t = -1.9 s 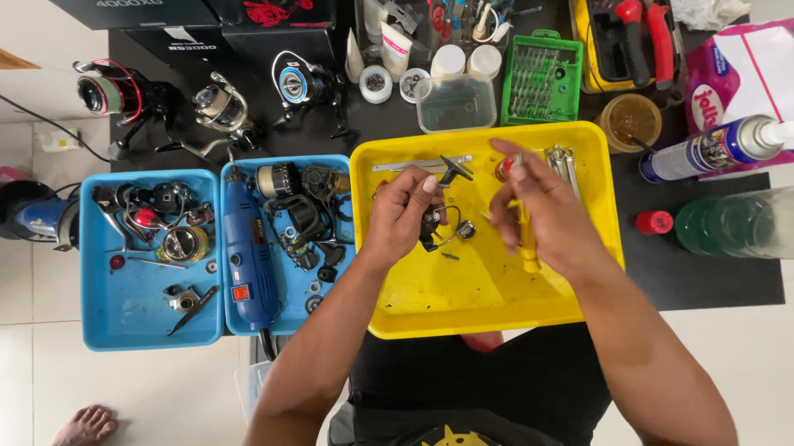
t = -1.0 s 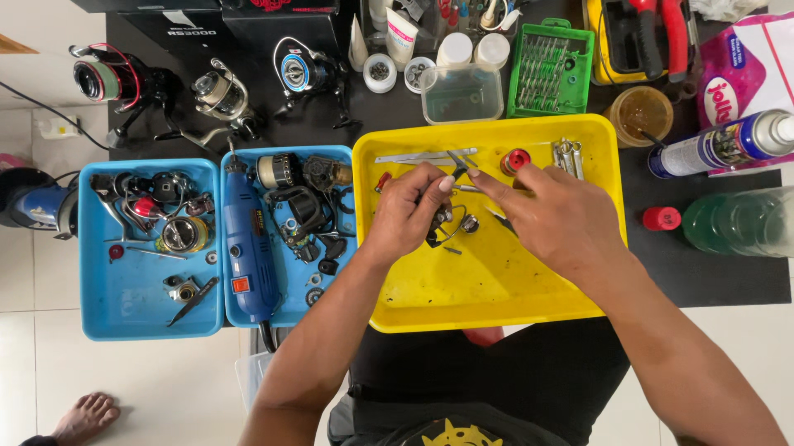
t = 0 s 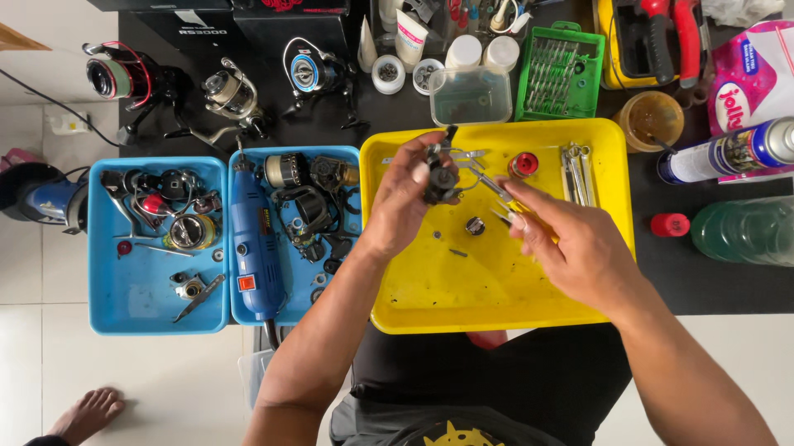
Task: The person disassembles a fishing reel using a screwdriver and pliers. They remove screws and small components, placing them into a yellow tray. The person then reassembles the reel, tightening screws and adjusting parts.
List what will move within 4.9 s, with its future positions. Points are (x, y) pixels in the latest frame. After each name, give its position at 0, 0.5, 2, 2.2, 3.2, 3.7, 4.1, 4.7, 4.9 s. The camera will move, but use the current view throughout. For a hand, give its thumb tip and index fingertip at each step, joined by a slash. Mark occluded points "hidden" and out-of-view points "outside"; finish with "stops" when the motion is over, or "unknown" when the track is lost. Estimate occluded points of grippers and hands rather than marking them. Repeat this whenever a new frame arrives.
black spinning reel body with wire bail: (442, 177) (430, 173) (426, 169) (429, 168) (435, 174) (434, 171) (431, 172) stops
yellow-handled screwdriver: (515, 207) (488, 226) (495, 219) (500, 219) (503, 221) (501, 215) stops
left hand: (415, 164)/(439, 141) (424, 167)/(428, 135) (433, 170)/(419, 127) (441, 178)/(422, 126) (459, 196)/(439, 135) (455, 190)/(440, 136) (454, 190)/(429, 131) stops
right hand: (522, 224)/(503, 186) (495, 241)/(478, 206) (502, 229)/(488, 201) (508, 234)/(497, 216) (512, 234)/(492, 198) (539, 234)/(495, 192) (512, 221)/(509, 220) stops

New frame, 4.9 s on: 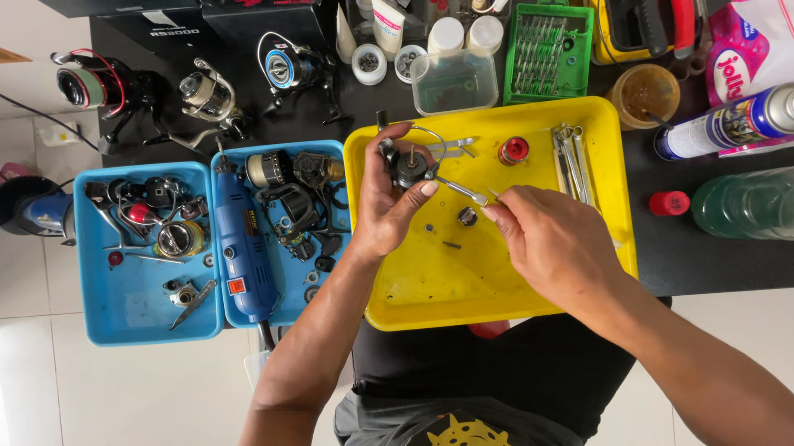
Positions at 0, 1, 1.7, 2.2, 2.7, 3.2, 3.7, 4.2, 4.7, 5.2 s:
yellow-handled screwdriver: (490, 204) (493, 206) (496, 207) (491, 212) (492, 211) (487, 214) (503, 216) stops
right hand: (495, 209)/(501, 211) (495, 210)/(509, 228) (491, 216)/(516, 212) (489, 220)/(513, 215) (509, 227)/(495, 215) (504, 227)/(492, 232) (517, 226)/(510, 241) (512, 225)/(516, 235) (514, 226)/(515, 228) (518, 207)/(519, 239)

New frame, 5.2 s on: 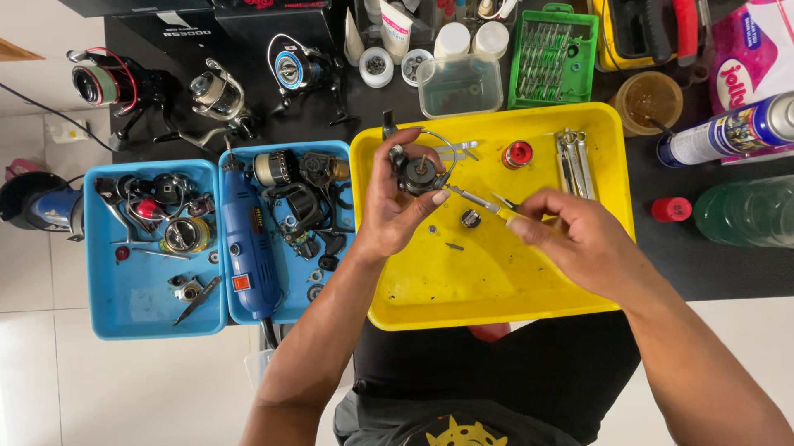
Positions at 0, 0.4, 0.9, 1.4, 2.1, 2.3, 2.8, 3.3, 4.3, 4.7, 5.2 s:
black spinning reel body with wire bail: (418, 172) (418, 172) (421, 173) (422, 171) (412, 170) (416, 172) (417, 174) (399, 177) (392, 175) (396, 176) (405, 183)
yellow-handled screwdriver: (507, 217) (505, 218) (509, 170) (487, 164) (493, 55) (523, 77) (520, 176) (486, 214) (469, 218) (474, 224) (493, 224)
left hand: (444, 193)/(414, 130) (444, 193)/(414, 131) (446, 193)/(414, 130) (445, 190)/(415, 129) (436, 182)/(410, 126) (447, 187)/(411, 131) (420, 202)/(431, 133) (363, 162)/(411, 146) (407, 185)/(413, 165) (413, 191)/(418, 171) (425, 200)/(427, 180)
right hand: (520, 209)/(520, 241) (511, 234)/(519, 217) (484, 202)/(489, 197) (466, 187)/(462, 187) (473, 82)/(481, 84) (498, 98)/(501, 105) (513, 198)/(494, 190) (495, 226)/(481, 216) (483, 225)/(466, 230) (488, 222)/(464, 239) (504, 218)/(476, 250)

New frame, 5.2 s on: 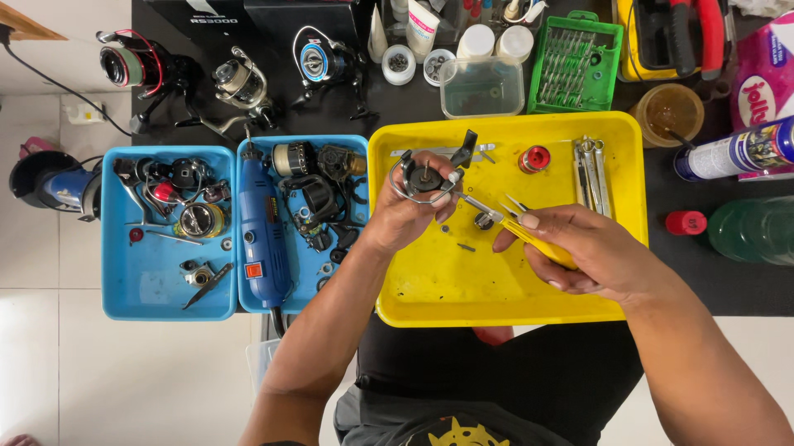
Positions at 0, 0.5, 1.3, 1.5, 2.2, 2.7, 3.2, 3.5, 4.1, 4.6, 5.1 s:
black spinning reel body with wire bail: (427, 180) (427, 185) (428, 187) (428, 188) (433, 196) (431, 197) (429, 190) (428, 189) (419, 185) (420, 187) (414, 184)
left hand: (446, 197)/(449, 178) (451, 203)/(457, 185) (459, 203)/(451, 184) (462, 205)/(451, 185) (469, 212)/(456, 194) (468, 213)/(453, 194) (465, 203)/(449, 188) (467, 208)/(453, 190) (456, 194)/(441, 179) (458, 200)/(443, 185) (448, 191)/(438, 180)
right hand: (523, 220)/(492, 250) (527, 221)/(500, 251) (529, 224)/(501, 251) (528, 222)/(505, 252) (524, 229)/(518, 254) (521, 234)/(536, 248) (516, 226)/(531, 238) (524, 216)/(531, 254) (515, 216)/(516, 253) (515, 219)/(526, 241) (493, 233)/(525, 209)

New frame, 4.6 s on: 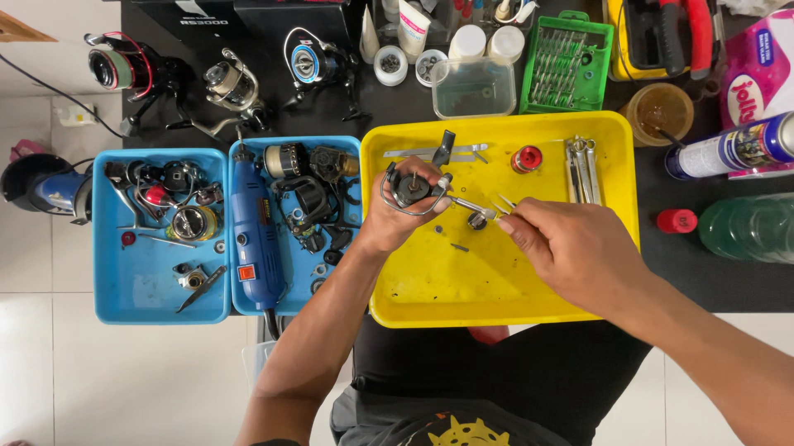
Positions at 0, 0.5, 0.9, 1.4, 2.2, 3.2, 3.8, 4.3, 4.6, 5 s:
right hand: (509, 219)/(521, 241) (488, 233)/(519, 209) (504, 221)/(509, 245) (501, 222)/(505, 251) (502, 220)/(507, 259) (500, 222)/(503, 229) (502, 236)/(520, 260) (504, 219)/(518, 255) (495, 225)/(516, 226) (493, 233)/(526, 215)

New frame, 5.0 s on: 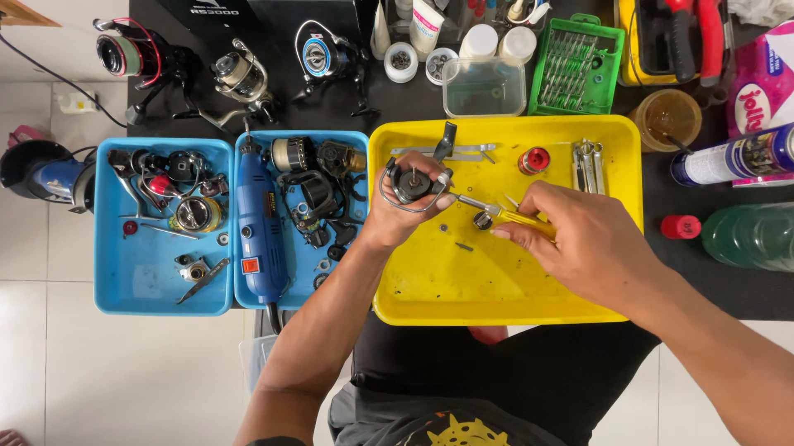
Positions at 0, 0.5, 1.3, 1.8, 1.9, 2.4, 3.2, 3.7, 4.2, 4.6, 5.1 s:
yellow-handled screwdriver: (506, 216) (504, 225) (494, 232) (493, 233) (495, 234) (512, 235) (511, 214) (509, 215) (506, 218) (505, 221) (511, 223)
left hand: (455, 195)/(438, 179) (451, 204)/(436, 185) (431, 208)/(429, 184) (435, 208)/(432, 188) (437, 207)/(432, 185) (461, 215)/(446, 193) (458, 201)/(444, 183) (454, 198)/(441, 183) (452, 199)/(437, 184) (453, 201)/(439, 185) (460, 211)/(445, 192)
right hand: (502, 231)/(535, 214) (508, 214)/(527, 262) (497, 241)/(500, 274) (498, 242)/(497, 273) (498, 240)/(500, 273) (518, 231)/(525, 274) (514, 222)/(538, 230) (500, 226)/(532, 200) (501, 228)/(531, 221) (509, 217)/(518, 257) (513, 232)/(529, 256)

